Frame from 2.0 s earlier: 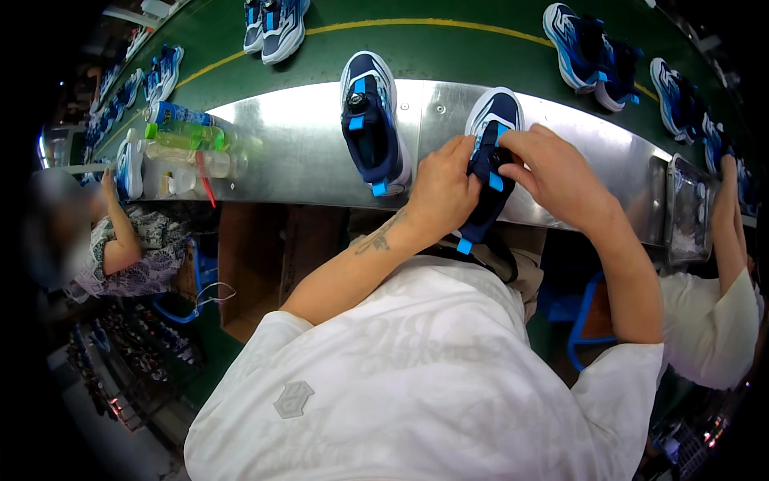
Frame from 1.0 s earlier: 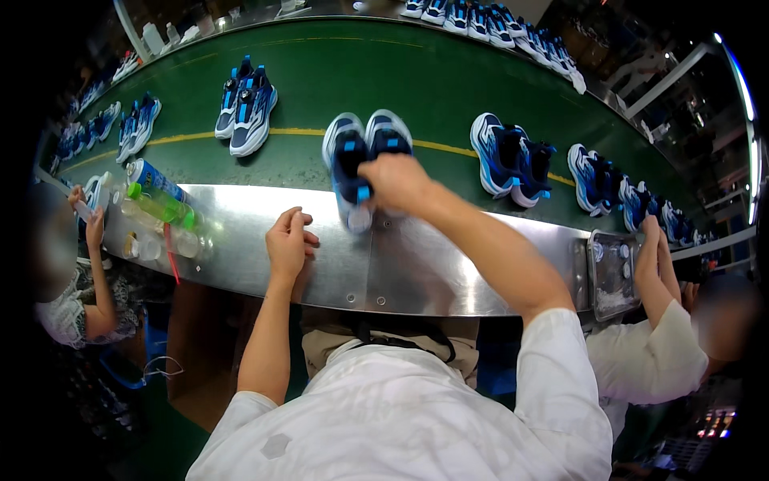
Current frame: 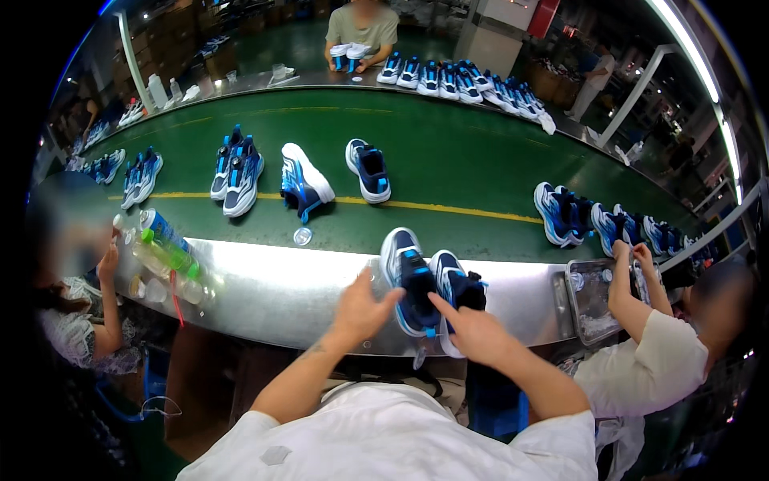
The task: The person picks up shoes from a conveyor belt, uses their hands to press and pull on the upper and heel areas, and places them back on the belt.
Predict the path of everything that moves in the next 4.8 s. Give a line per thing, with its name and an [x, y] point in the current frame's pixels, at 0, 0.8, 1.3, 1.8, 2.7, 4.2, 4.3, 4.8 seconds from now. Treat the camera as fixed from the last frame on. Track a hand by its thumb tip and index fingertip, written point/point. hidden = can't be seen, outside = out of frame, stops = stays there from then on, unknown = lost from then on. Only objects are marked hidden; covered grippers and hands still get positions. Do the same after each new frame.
navy and blue sneaker with white sole: [410, 281] [402, 322] [409, 320] [409, 320] [410, 320] [314, 275] stops
navy and blue sneaker with white sole: [457, 298] [498, 305] [498, 305] [498, 305] [498, 305] [401, 299] [399, 302] [401, 308]
left hand: [392, 290]/[368, 275] [389, 331]/[384, 308] [390, 323]/[397, 298] [390, 325]/[400, 294] [396, 324]/[401, 297] [404, 307]/[396, 301] [400, 307]/[393, 300] [388, 314]/[386, 289]
right hand: [458, 331]/[438, 294] [421, 334]/[399, 309] [411, 323]/[421, 311] [411, 326]/[420, 311] [404, 317]/[423, 318] [419, 302]/[416, 292] [412, 302]/[415, 294] [402, 308]/[418, 301]

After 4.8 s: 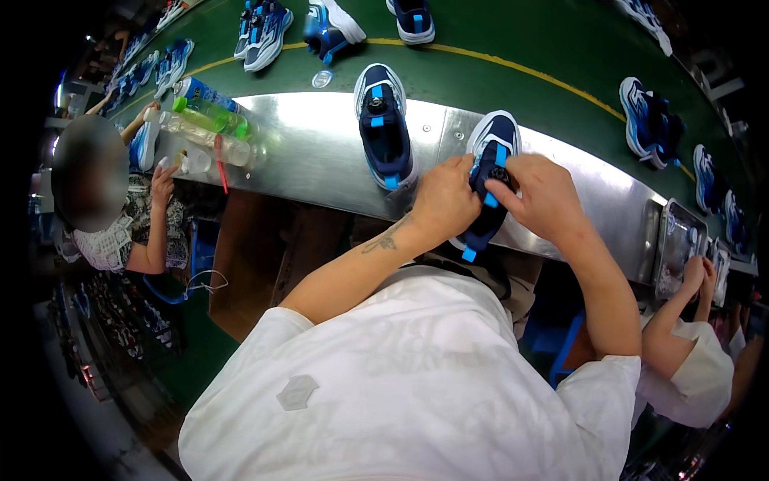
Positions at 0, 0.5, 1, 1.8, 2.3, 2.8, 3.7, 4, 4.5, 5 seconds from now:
navy and blue sneaker with white sole: [383, 126] [383, 126] [383, 126] [383, 126] [383, 126] [383, 126] [383, 126] [383, 126] [424, 133] [522, 36]
navy and blue sneaker with white sole: [490, 184] [490, 183] [489, 183] [489, 182] [490, 183] [495, 185] [498, 190] [488, 193] [475, 121] [564, 33]
left hand: [471, 187]/[473, 156] [470, 188]/[472, 148] [473, 188]/[473, 150] [475, 190]/[473, 151] [472, 193]/[472, 150] [471, 196]/[474, 156] [478, 198]/[484, 158] [474, 204]/[474, 161] [402, 129]/[401, 112] [400, 134]/[409, 124]
right hand: [492, 185]/[512, 180] [489, 188]/[510, 188] [492, 194]/[508, 180] [485, 183]/[508, 179] [479, 177]/[507, 194] [500, 205]/[515, 174] [509, 211]/[514, 173] [509, 219]/[521, 179] [456, 194]/[437, 159] [529, 73]/[536, 52]

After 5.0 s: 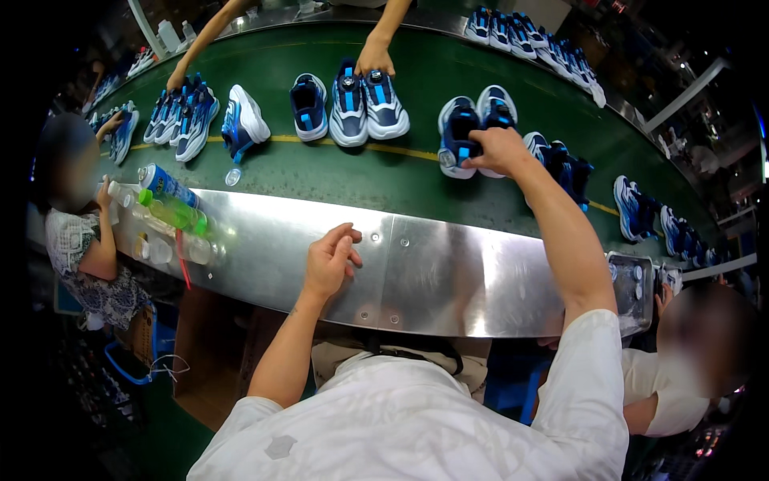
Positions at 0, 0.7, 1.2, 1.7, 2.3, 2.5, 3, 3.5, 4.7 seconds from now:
navy and blue sneaker with white sole: [458, 136] [422, 149] stops
navy and blue sneaker with white sole: [497, 125] [482, 143] stops
navy and blue sneaker with white sole: [542, 162] [538, 182] [454, 282] [442, 302] [436, 303] [436, 304] [434, 304] [432, 304] [434, 297]
navy and blue sneaker with white sole: [572, 179] [566, 193] [513, 283] [535, 280] stops
left hand: [347, 237]/[354, 225] [350, 239]/[356, 228] [453, 278]/[439, 259] [438, 305]/[432, 271] [433, 316]/[456, 288] [433, 308]/[429, 264] [420, 305]/[422, 280] [416, 303]/[422, 277] [428, 297]/[427, 270]
right hand: [464, 166]/[472, 143] [547, 212]/[545, 192] [498, 328]/[497, 285] [465, 317]/[475, 294] [447, 331]/[455, 312] [478, 316]/[470, 301] [435, 304]/[456, 296] [438, 311]/[449, 295] [433, 299]/[450, 288]

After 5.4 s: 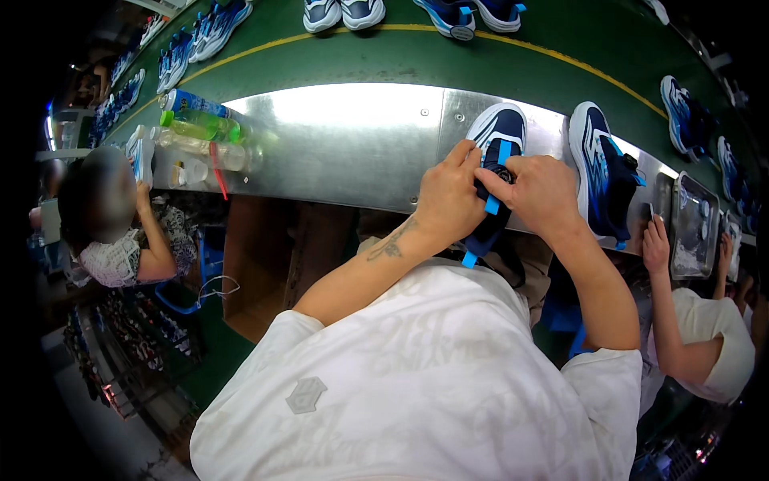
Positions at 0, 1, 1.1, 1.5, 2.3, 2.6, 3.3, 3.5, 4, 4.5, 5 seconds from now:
navy and blue sneaker with white sole: [491, 182] [412, 107] [409, 120] stops
navy and blue sneaker with white sole: [602, 172] [573, 167] [537, 161] [537, 165] [539, 167] [537, 167] [543, 168] [541, 170] stops
left hand: [482, 185]/[480, 154] [460, 153]/[447, 107] [502, 183]/[485, 156] [520, 170]/[509, 151] [516, 171]/[513, 153] [518, 170]/[515, 154] [521, 174]/[514, 157] [520, 174]/[514, 157] [523, 177]/[514, 157] [523, 173]/[521, 154] [523, 187]/[519, 151]
right hand: [481, 177]/[514, 186] [570, 164]/[563, 140] [537, 161]/[532, 138] [548, 162]/[546, 147] [536, 170]/[552, 163] [534, 169]/[550, 163] [545, 174]/[557, 161] [549, 184]/[557, 161] [551, 191]/[565, 166] [550, 172]/[555, 157] [547, 193]/[560, 179]

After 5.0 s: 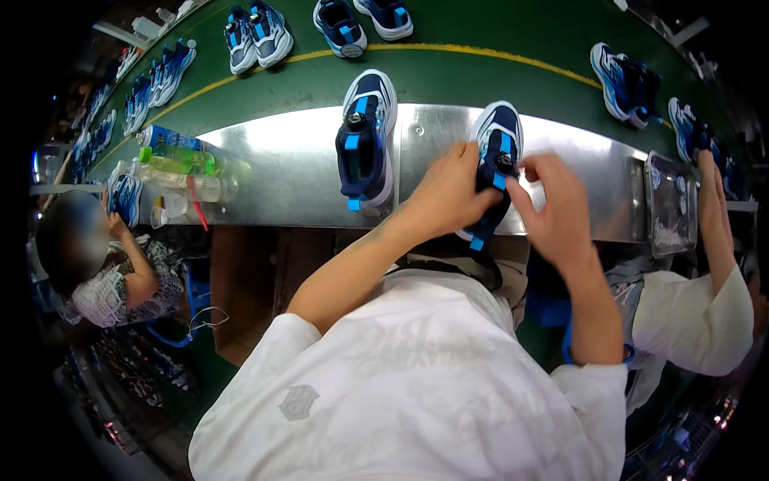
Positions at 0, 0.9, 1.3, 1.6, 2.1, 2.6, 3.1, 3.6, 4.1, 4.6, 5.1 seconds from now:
navy and blue sneaker with white sole: [365, 139] [486, 27] [442, 10] stops
navy and blue sneaker with white sole: [493, 172] [529, 27] [483, 8] stops
navy and blue sneaker with white sole: [612, 82] [612, 82] [612, 91] [605, 93] [470, 145] [450, 181] [450, 186] stops
navy and blue sneaker with white sole: [642, 94] [642, 94] [639, 90] [630, 87] [528, 170] [561, 170] stops
left hand: [485, 189]/[479, 155] [378, 121]/[375, 115] [380, 130]/[378, 122] [391, 124]/[388, 118] [484, 164]/[454, 151] [442, 191]/[433, 177] [444, 193]/[435, 170] [437, 188]/[438, 160] [438, 188]/[437, 161] [438, 189]/[439, 158] [445, 188]/[445, 151]
right hand: [507, 192]/[520, 177] [501, 69]/[508, 47] [623, 118]/[619, 90] [616, 123]/[616, 104] [538, 228]/[525, 163] [483, 200]/[461, 153] [481, 196]/[465, 154] [449, 184]/[465, 168] [453, 186]/[467, 167] [452, 188]/[472, 177] [458, 189]/[484, 183]

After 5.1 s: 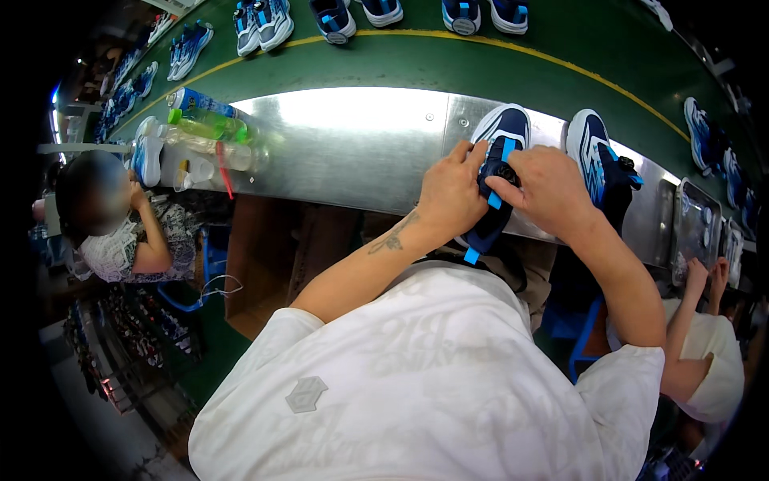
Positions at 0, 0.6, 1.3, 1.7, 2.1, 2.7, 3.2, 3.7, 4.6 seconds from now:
navy and blue sneaker with white sole: [493, 180] [492, 182] [493, 180] [458, 147] [423, 137] stops
navy and blue sneaker with white sole: [602, 173] [602, 173] [602, 173] [594, 184] [534, 173] [523, 182] [521, 182] [511, 186] [514, 182]
left hand: [481, 182]/[483, 145] [479, 185]/[483, 144] [475, 186]/[479, 143] [439, 162]/[435, 134] [528, 205]/[507, 162] [528, 185]/[558, 154] [515, 183]/[527, 132] [497, 182]/[504, 159] [495, 187]/[499, 164]
right hand: [495, 184]/[521, 181] [495, 183]/[506, 168] [500, 202]/[512, 153] [618, 190]/[609, 141] [570, 174]/[563, 146] [520, 208]/[537, 165] [543, 215]/[544, 175] [514, 181]/[533, 177] [516, 191]/[534, 179]

